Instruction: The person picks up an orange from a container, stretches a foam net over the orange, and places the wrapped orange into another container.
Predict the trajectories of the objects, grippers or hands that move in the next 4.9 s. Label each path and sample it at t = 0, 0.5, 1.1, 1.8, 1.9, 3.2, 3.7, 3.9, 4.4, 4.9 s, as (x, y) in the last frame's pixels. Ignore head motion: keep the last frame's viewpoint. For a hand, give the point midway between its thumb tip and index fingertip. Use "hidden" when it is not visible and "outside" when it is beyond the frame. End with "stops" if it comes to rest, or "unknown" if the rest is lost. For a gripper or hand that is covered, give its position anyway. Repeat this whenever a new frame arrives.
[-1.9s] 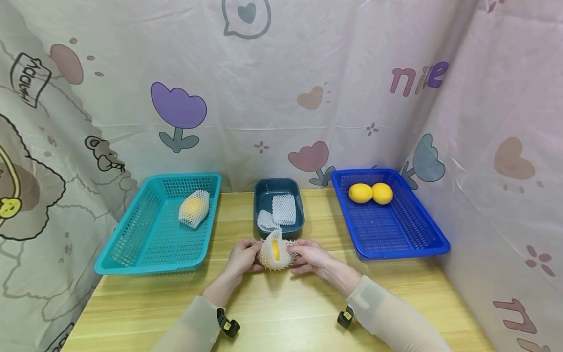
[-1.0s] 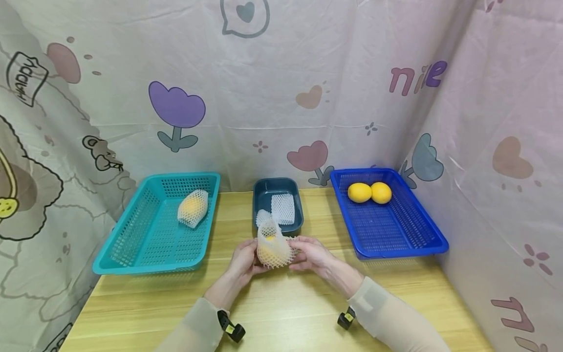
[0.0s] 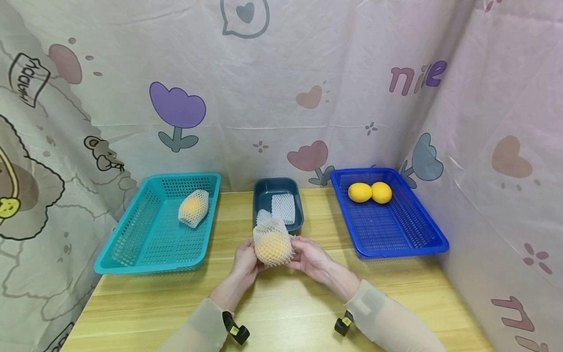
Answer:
left hand: (256, 242) (258, 238) (260, 237) (258, 238) (259, 241) (262, 241) (260, 229) (275, 240) (273, 239) (267, 235)

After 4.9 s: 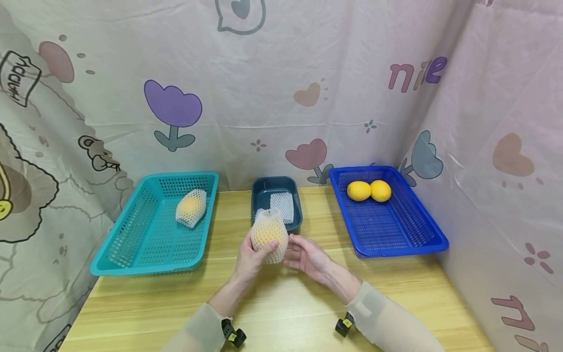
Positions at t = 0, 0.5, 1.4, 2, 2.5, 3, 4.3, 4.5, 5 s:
orange in white foam net: (269, 237) (264, 235) (245, 225) (222, 218) (203, 217) (189, 217) (187, 232) stops
left hand: (265, 235) (261, 232) (240, 224) (216, 215) (193, 213) (178, 214) (176, 229) (181, 231) (180, 228)
right hand: (280, 240) (280, 242) (266, 248) (244, 251) (225, 253) (212, 254) (189, 266) stops

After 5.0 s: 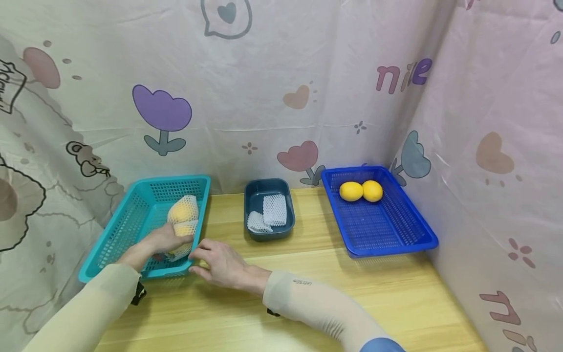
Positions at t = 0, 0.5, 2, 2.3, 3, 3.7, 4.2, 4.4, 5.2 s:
left hand: (172, 232) (170, 237) (185, 221) (193, 220) (208, 225) (227, 223) (245, 222) (250, 222) (283, 234)
right hand: (181, 268) (181, 267) (199, 252) (209, 243) (232, 227) (257, 214) (282, 207) (290, 202) (323, 188)

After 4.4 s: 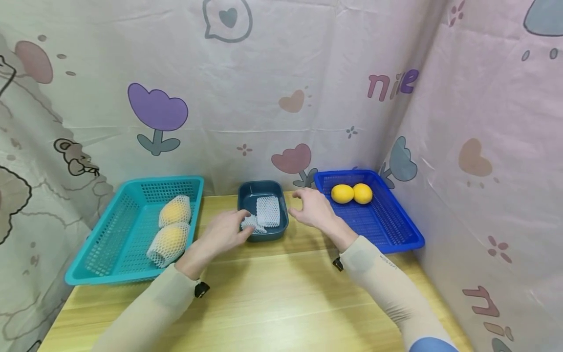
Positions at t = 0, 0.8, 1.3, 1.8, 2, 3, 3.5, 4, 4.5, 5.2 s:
left hand: (246, 223) (278, 234) (299, 242) (311, 242) (315, 243) (344, 254) (343, 257) (344, 255) stops
right hand: (285, 203) (317, 190) (334, 182) (338, 179) (338, 181) (341, 191) (352, 192) (353, 192) (354, 193) (358, 200)

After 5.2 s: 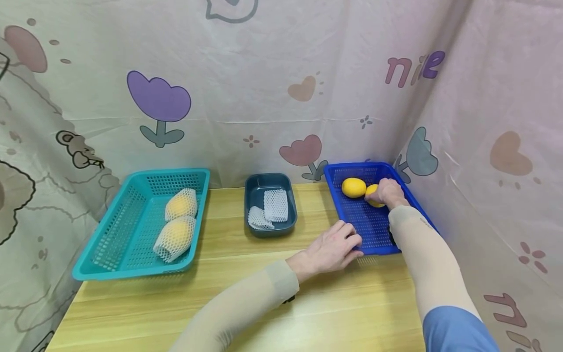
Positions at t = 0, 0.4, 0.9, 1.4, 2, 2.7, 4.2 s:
bare orange: (376, 196) (376, 197) (376, 191) (380, 184) (376, 179) (368, 182) (326, 200)
left hand: (357, 253) (357, 253) (357, 252) (357, 253) (356, 253) (339, 246) (301, 210)
right hand: (371, 195) (373, 194) (372, 187) (375, 181) (372, 175) (360, 177) (318, 198)

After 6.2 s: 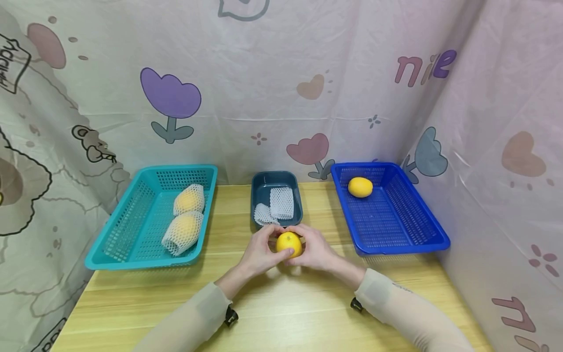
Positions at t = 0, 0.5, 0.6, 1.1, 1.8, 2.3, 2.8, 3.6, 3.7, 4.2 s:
left hand: (284, 244) (283, 250) (283, 250) (283, 251) (279, 237) (278, 213) (278, 205) (281, 210) stops

